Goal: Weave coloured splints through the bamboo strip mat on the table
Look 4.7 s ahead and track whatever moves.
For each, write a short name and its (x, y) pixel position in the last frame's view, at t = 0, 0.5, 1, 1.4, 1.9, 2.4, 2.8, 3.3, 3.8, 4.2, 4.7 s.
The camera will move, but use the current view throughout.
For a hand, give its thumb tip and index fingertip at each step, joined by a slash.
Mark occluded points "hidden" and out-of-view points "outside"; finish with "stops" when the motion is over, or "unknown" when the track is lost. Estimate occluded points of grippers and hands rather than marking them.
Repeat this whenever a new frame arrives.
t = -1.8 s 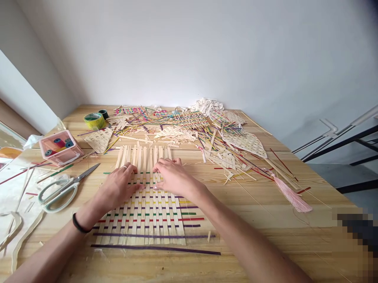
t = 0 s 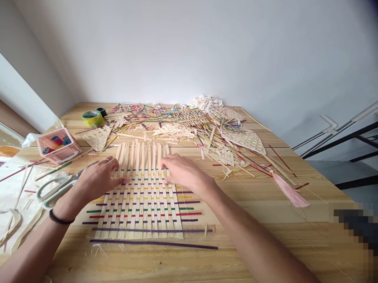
left hand: (126, 176)/(116, 171) (126, 176)/(114, 172) (127, 176)/(116, 172) (135, 179)/(133, 170) (134, 174)/(135, 171) (140, 180)/(135, 173) (141, 182)/(135, 173) (140, 181)/(134, 174) (139, 182)/(134, 174) (138, 181)/(130, 170) (129, 179)/(119, 170)
right hand: (165, 183)/(163, 170) (165, 183)/(162, 171) (165, 183)/(162, 170) (157, 179)/(154, 168) (157, 180)/(153, 170) (157, 180)/(152, 171) (156, 181)/(152, 170) (156, 181)/(153, 171) (157, 181)/(153, 172) (165, 175)/(162, 165) (169, 181)/(168, 170)

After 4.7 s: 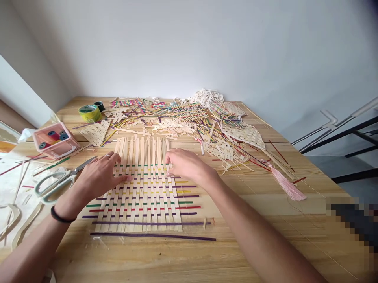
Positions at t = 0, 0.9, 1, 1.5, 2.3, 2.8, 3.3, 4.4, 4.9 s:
left hand: (128, 174)/(118, 164) (125, 175)/(115, 167) (126, 175)/(115, 167) (125, 175)/(115, 168) (125, 174)/(116, 167) (128, 228)/(141, 212) (115, 261)/(136, 241) (150, 256)/(156, 228) (134, 191)/(143, 183)
right hand: (168, 176)/(167, 165) (169, 175)/(169, 166) (169, 176)/(169, 167) (169, 173)/(169, 168) (169, 171)/(168, 165) (168, 229)/(157, 225) (160, 240)/(149, 230) (197, 244)/(180, 231) (182, 192)/(183, 197)

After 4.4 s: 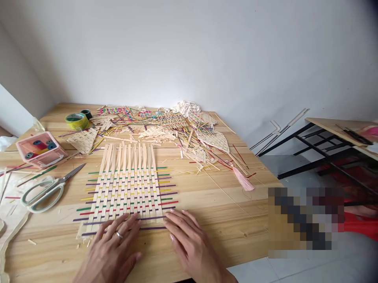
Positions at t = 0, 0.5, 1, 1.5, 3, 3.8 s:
left hand: (138, 247)/(142, 223) (124, 193)/(132, 186) (106, 175)/(109, 174) (99, 170)/(103, 169) (107, 181)/(100, 180) (106, 181)/(99, 180)
right hand: (175, 231)/(162, 222) (165, 191)/(165, 195) (190, 170)/(190, 172) (208, 155)/(206, 156) (161, 174)/(158, 173) (162, 174)/(158, 174)

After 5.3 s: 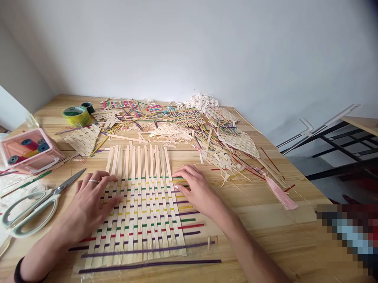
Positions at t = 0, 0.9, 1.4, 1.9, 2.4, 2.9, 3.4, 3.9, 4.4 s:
left hand: (119, 194)/(117, 180) (122, 192)/(119, 181) (122, 190)/(119, 181) (122, 190)/(119, 180) (123, 189)/(119, 180) (120, 188)/(126, 179) (130, 193)/(131, 180) stops
right hand: (178, 184)/(173, 179) (154, 183)/(150, 180) (155, 188)/(150, 180) (153, 190)/(151, 180) (153, 190)/(152, 181) (146, 192)/(145, 179) stops

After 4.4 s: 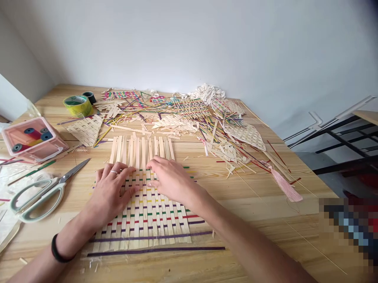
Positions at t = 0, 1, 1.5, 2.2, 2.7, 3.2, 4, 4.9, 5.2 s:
left hand: (136, 183)/(137, 172) (128, 183)/(122, 170) (127, 181)/(122, 172) (126, 179)/(122, 172) (127, 180)/(122, 172) (127, 180)/(122, 172) (129, 185)/(122, 171) (130, 186)/(128, 171) (130, 186)/(129, 170)
right hand: (150, 183)/(148, 172) (175, 177)/(172, 168) (176, 174)/(171, 168) (176, 175)/(171, 169) (175, 174)/(171, 169) (162, 175)/(160, 169) (162, 174)/(161, 171) (150, 180)/(149, 172) (151, 179)/(149, 173)

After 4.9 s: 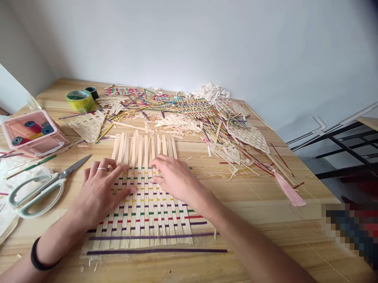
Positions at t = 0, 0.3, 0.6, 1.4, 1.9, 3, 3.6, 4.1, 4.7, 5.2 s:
left hand: (132, 184)/(130, 168) (131, 184)/(131, 168) (131, 183)/(131, 168) (133, 183)/(131, 168) (131, 182)/(130, 168) (102, 162)/(107, 160) (104, 163)/(99, 174) (109, 170)/(93, 188) (110, 190)/(98, 190) (105, 191)/(99, 191)
right hand: (152, 179)/(151, 171) (153, 178)/(151, 171) (154, 178)/(152, 172) (184, 175)/(180, 168) (184, 175)/(180, 168) (190, 168)/(185, 166) (190, 167)/(186, 169) (189, 168)/(186, 171) (174, 188)/(170, 179) (175, 189)/(169, 180)

